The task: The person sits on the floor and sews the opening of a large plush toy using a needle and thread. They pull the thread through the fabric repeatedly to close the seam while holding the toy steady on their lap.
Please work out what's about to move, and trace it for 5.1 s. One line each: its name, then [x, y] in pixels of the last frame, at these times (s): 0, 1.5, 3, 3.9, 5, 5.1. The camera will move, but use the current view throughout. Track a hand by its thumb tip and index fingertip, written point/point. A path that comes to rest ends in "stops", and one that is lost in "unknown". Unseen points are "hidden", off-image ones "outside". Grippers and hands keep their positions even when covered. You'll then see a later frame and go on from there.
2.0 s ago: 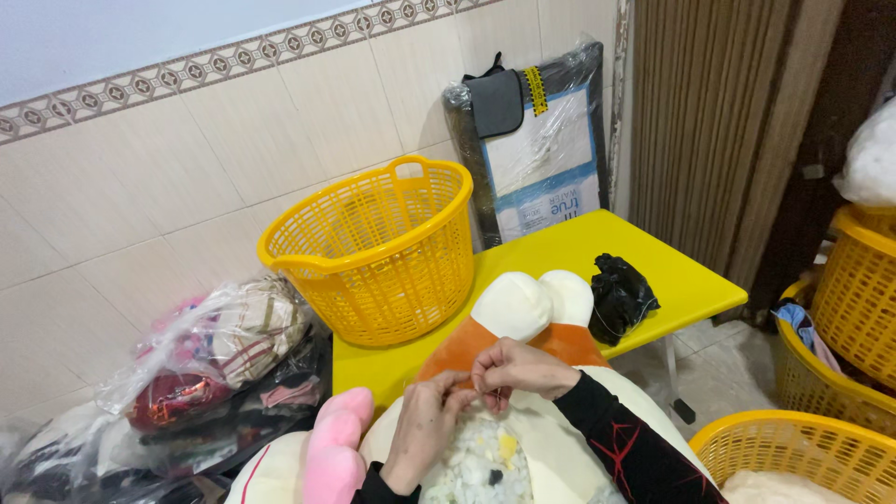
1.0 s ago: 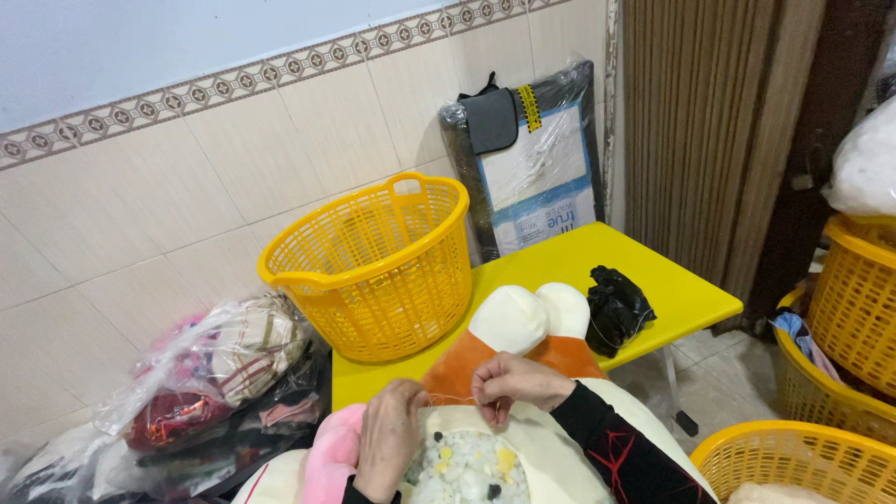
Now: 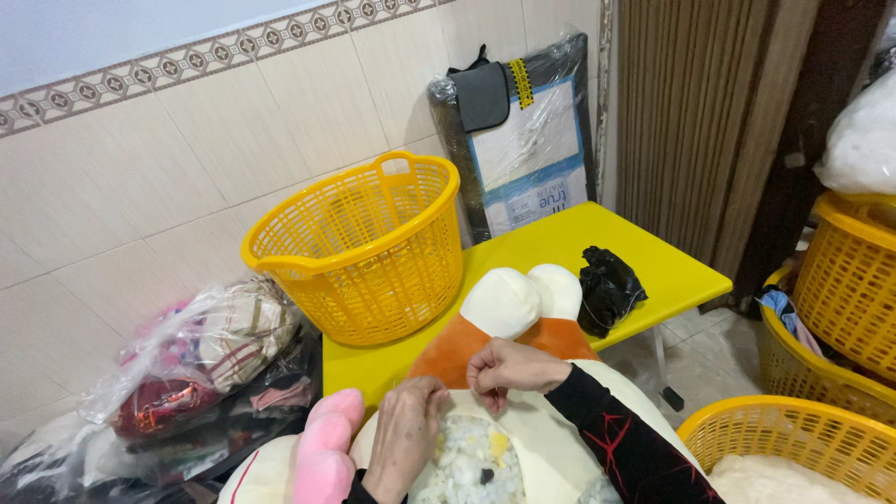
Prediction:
white sewing thread with needle: [459, 395] [478, 343] [479, 342] [438, 387] [481, 344] [483, 343]
left hand: [439, 395]/[439, 399] [430, 393]/[438, 398] [412, 386]/[416, 391] [429, 391]/[433, 399] [404, 391]/[406, 394] [402, 392]/[404, 394]
right hand: [480, 389]/[482, 396] [546, 277]/[544, 285] [570, 283]/[579, 287] [445, 387]/[450, 382] [578, 281]/[584, 282] [586, 280]/[594, 281]

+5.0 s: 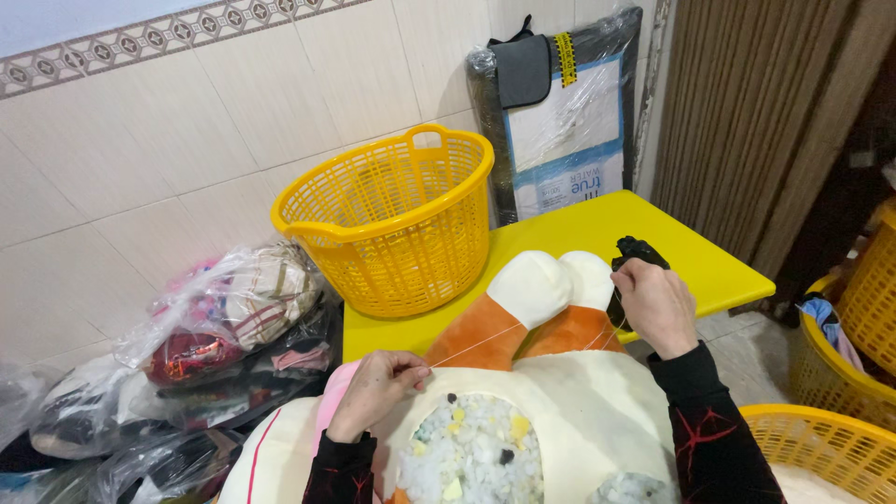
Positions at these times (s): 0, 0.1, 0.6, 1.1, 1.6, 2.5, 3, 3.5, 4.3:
white sewing thread with needle: [507, 332] [509, 330] [532, 328] [466, 358] [458, 368] [468, 365] [439, 344] [452, 350] [444, 353]
left hand: [425, 372]/[427, 374] [423, 373]/[425, 375] [406, 375]/[406, 378] [430, 372]/[433, 354] [456, 374]/[444, 368] [464, 382]/[464, 367] [417, 335]/[415, 330] [447, 353]/[445, 360] [438, 345]/[438, 354]
right hand: [616, 275]/[621, 276] [624, 275]/[631, 277] [667, 274]/[679, 279] [588, 295]/[595, 237] [464, 374]/[469, 375] [476, 375]/[471, 376] [471, 349]/[468, 359] [463, 350]/[450, 361] [453, 361]/[448, 350]

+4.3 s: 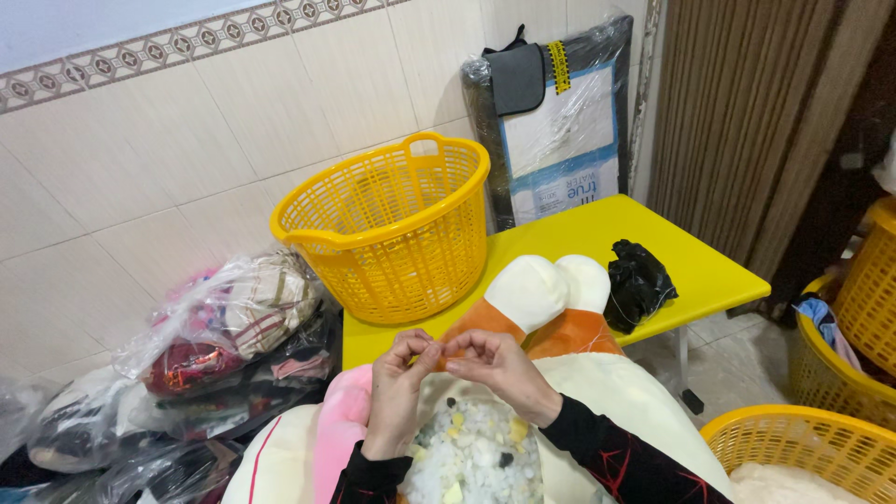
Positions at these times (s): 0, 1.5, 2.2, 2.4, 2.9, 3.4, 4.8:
white sewing thread with needle: [442, 358] [370, 435] [379, 467] [395, 466] [391, 445] [394, 384] [434, 352]
left hand: [437, 350]/[437, 360] [297, 438]/[301, 444] [351, 492]/[350, 454] [390, 480]/[390, 458] [335, 483]/[338, 469] [306, 408]/[310, 402] [374, 341]/[371, 340]
right hand: [451, 366]/[447, 355] [446, 421]/[448, 423] [400, 460]/[398, 456] [409, 465]/[408, 460] [452, 426]/[455, 430] [475, 364]/[479, 371] [502, 360]/[503, 365]

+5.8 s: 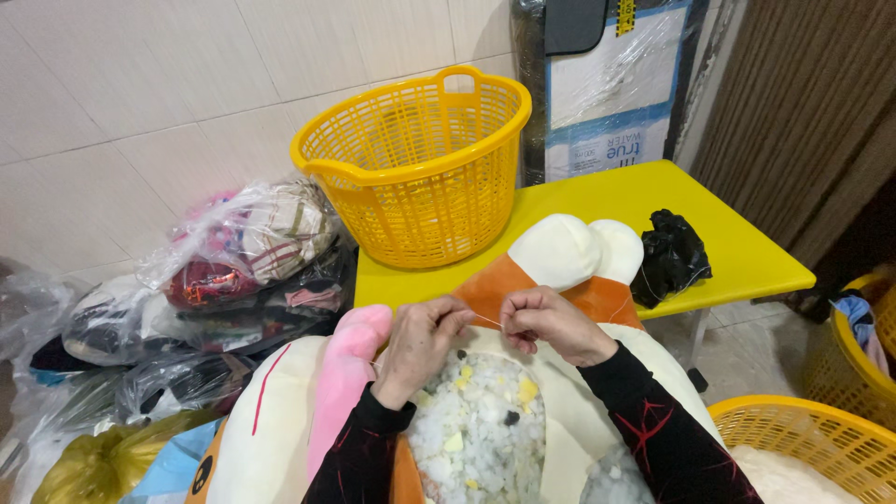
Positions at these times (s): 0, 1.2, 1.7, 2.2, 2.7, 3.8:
white sewing thread with needle: [486, 321] [487, 324] [468, 315] [496, 329] [474, 317] [493, 333]
left hand: [467, 313]/[466, 316] [466, 315]/[466, 318] [430, 297]/[429, 302] [489, 334]/[490, 329] [445, 302]/[446, 302] [485, 329]/[484, 331]

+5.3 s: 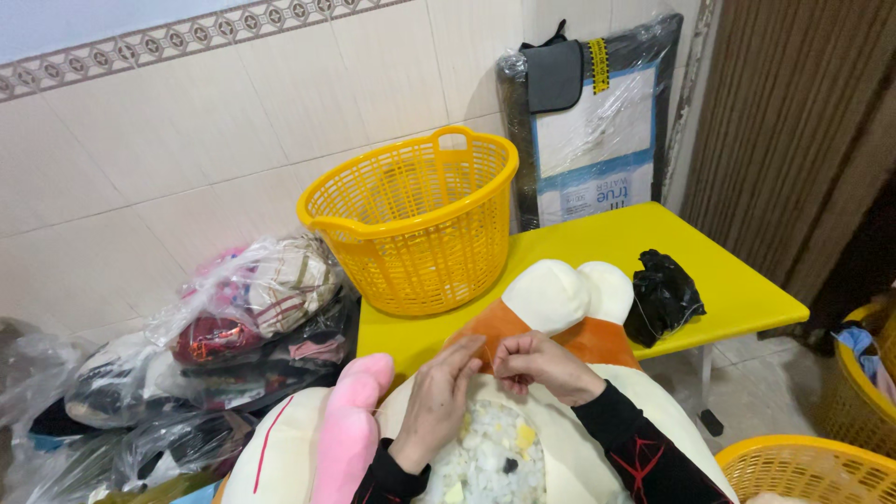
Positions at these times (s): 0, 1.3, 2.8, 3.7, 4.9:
white sewing thread with needle: [489, 367] [460, 357] [491, 374] [482, 371] [469, 354]
left hand: [475, 358]/[479, 334] [416, 336]/[415, 341] [484, 375]/[490, 341] [464, 362]/[468, 362] [462, 359]/[464, 356]
right hand: [501, 364]/[503, 374] [505, 378]/[502, 381] [497, 376]/[501, 382] [492, 381]/[494, 366] [480, 362]/[477, 349]

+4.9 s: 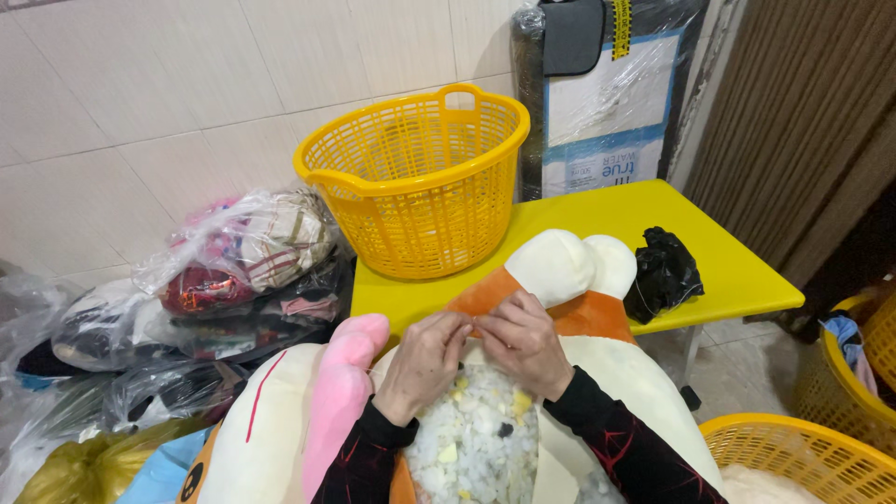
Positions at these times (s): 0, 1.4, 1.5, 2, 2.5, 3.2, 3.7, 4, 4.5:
white sewing thread with needle: [472, 325] [487, 328] [494, 327] [510, 304] [495, 330] [501, 341] [510, 332] [522, 325] [479, 350]
left hand: [465, 330]/[467, 327] [466, 337]/[468, 339] [474, 337]/[476, 337] [438, 334]/[446, 332] [466, 336]/[467, 343] [480, 355]/[481, 360] [461, 359]/[466, 363] [461, 350]/[464, 356] [471, 360]/[472, 366]
right hand: [483, 333]/[481, 321] [508, 324]/[513, 313] [513, 321]/[516, 308] [573, 279]/[575, 263] [608, 274]/[606, 246] [518, 331]/[529, 334] [550, 309]/[560, 316] [579, 300]/[585, 288] [477, 352]/[487, 345]

